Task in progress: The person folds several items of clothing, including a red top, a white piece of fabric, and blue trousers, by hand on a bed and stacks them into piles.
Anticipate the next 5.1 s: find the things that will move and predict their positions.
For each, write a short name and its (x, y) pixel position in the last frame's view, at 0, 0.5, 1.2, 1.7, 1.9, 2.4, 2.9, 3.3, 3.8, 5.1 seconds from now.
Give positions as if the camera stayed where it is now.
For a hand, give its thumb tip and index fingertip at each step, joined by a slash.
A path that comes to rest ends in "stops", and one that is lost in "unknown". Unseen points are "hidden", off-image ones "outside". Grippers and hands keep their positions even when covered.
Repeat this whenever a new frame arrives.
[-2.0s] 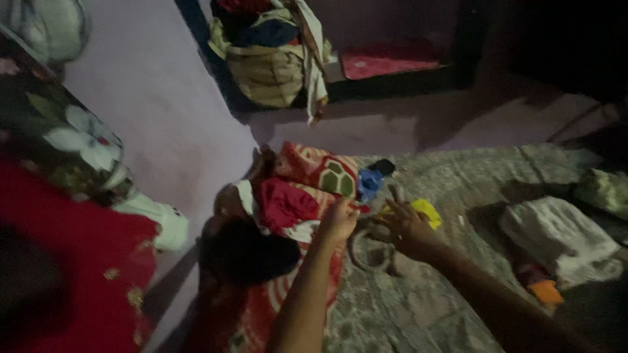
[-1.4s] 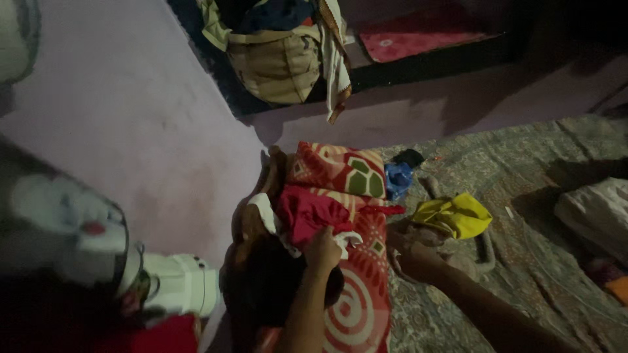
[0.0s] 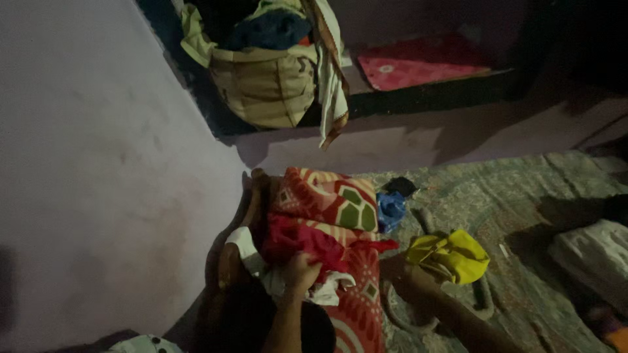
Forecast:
red top: (306, 243) (414, 271) (552, 295) (622, 328) (607, 295) (623, 335) (555, 344) outside (516, 347) (552, 313)
left hand: (321, 264)/(316, 257) (406, 218)/(411, 214) (531, 280)/(514, 227) (546, 254)/(522, 226) (522, 224)/(496, 206) (419, 183)/(418, 194) (423, 217)/(425, 222) (429, 234)/(424, 240) (454, 308)/(451, 303) (619, 311)/(573, 303)
right hand: (394, 284)/(380, 270) (423, 279)/(433, 231) outside/(599, 230) outside outside outside outside outside outside outside

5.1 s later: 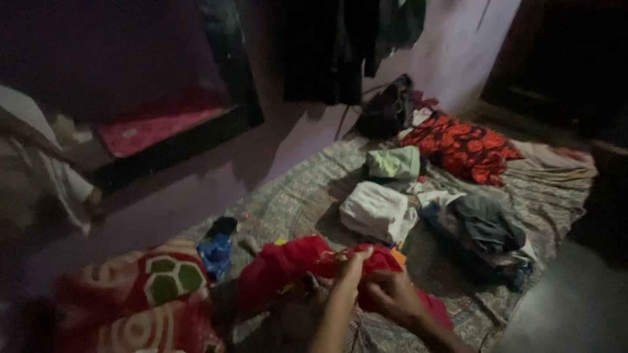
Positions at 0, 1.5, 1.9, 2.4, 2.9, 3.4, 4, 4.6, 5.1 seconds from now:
red top: (329, 273) (399, 254) (379, 239) (373, 229) (377, 232) (394, 240) (390, 236) (408, 260) (432, 238)
left hand: (368, 243)/(354, 250) (388, 174)/(401, 177) (339, 197)/(340, 198) (367, 182)/(370, 185) (364, 200)/(363, 194) (373, 198)/(370, 200) (336, 206)/(348, 203) (412, 212)/(413, 183) (401, 231)/(392, 201)
right hand: (370, 285)/(366, 288) (401, 186)/(385, 197) (425, 162)/(414, 173) (398, 180)/(378, 199) (413, 178)/(407, 185) (427, 160)/(411, 164) (453, 166)/(451, 148) (433, 221)/(426, 187) (455, 165)/(443, 163)

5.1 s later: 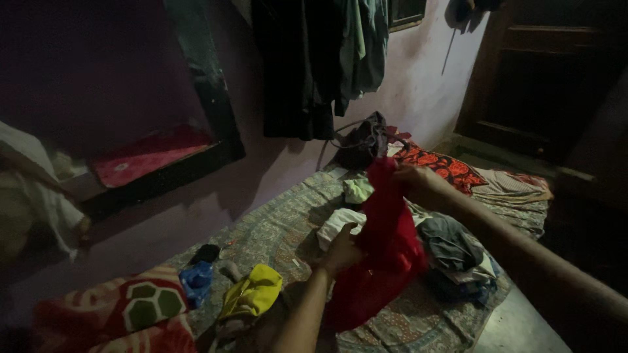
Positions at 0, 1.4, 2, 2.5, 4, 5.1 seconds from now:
red top: (383, 250) (431, 239) (461, 226) (455, 229) (445, 263) (454, 262)
left hand: (365, 248)/(357, 222) (377, 276)/(379, 272) (400, 283)/(407, 274) (378, 231)/(371, 236) (410, 187)/(409, 179) (405, 217)/(406, 212)
right hand: (396, 186)/(387, 185) (464, 160)/(446, 156) (492, 146)/(476, 150) (504, 168)/(487, 169) (467, 206)/(477, 216) (477, 203)/(472, 207)

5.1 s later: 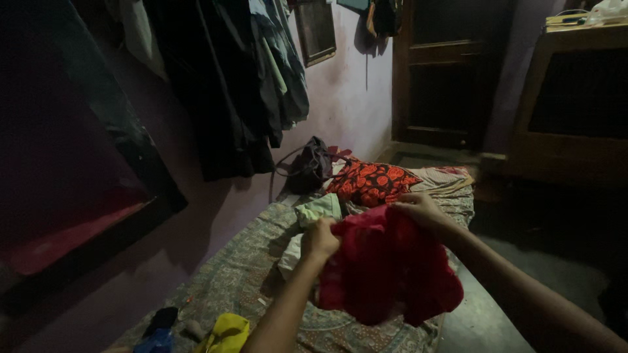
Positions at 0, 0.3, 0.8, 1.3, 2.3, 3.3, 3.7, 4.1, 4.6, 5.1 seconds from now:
red top: (388, 265) (377, 273) (380, 262) (387, 258) (384, 269) (372, 279) (381, 253) (395, 261) (393, 279) (389, 257)
left hand: (337, 234)/(338, 229) (316, 200)/(310, 201) (348, 222)/(350, 207) (354, 219)/(347, 230) (337, 241)/(350, 228) (328, 200)/(327, 196) (311, 205)/(315, 200) (350, 235)/(351, 228) (357, 248)/(358, 241) (300, 221)/(296, 227)
right hand: (396, 207)/(394, 211) (376, 238)/(376, 241) (383, 219)/(375, 224) (403, 219)/(390, 230) (396, 215)/(379, 229) (369, 227)/(367, 233) (383, 217)/(375, 215) (395, 208)/(385, 219) (389, 228)/(382, 222) (391, 216)/(385, 228)

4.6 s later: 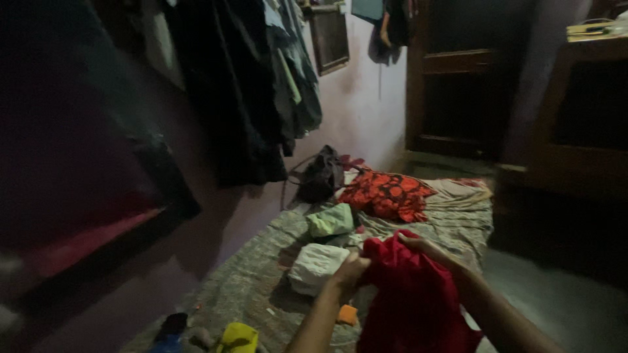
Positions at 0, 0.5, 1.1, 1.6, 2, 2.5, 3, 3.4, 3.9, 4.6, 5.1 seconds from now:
red top: (410, 294) (406, 271) (406, 290) (375, 297) (370, 303) (375, 305) (365, 282) (370, 269) (369, 224) (400, 239) (393, 238)
left hand: (373, 259)/(374, 252) (316, 229)/(311, 235) (343, 252)/(347, 245) (263, 242)/(259, 233) (280, 255)/(277, 252) (328, 259)/(325, 272) (357, 234)/(373, 248) (363, 260)/(322, 213) (372, 261)/(364, 245) (395, 245)/(393, 231) (367, 254)/(366, 243)
right hand: (406, 240)/(399, 234) (409, 228)/(402, 239) (400, 226)/(393, 236) (436, 264)/(433, 257) (422, 264)/(421, 259) (400, 248)/(396, 250) (368, 253)/(358, 241) (377, 214)/(366, 206) (379, 170)/(376, 175) (407, 180)/(404, 185) (432, 175)/(429, 179)

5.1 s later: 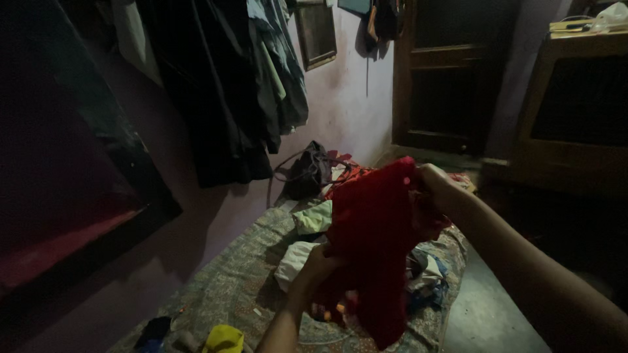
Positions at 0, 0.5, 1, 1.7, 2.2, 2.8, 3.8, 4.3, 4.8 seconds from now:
red top: (376, 240) (376, 245) (366, 275) (341, 316) (334, 317) (342, 315) (362, 311) (357, 310) (367, 320)
left hand: (350, 258)/(349, 246) (332, 252)/(336, 251) (326, 270)/(328, 270) (373, 317)/(372, 307) (375, 305)/(371, 300) (372, 289)/(376, 294) (327, 250)/(337, 253) (305, 245)/(309, 254) (320, 226)/(323, 227)
right hand: (414, 176)/(411, 179) (419, 216)/(416, 220) (414, 256)/(407, 262) (375, 324)/(382, 319) (381, 308)/(370, 306) (382, 298)/(381, 298) (436, 309)/(443, 304) (423, 299)/(421, 299) (419, 268)/(426, 261)

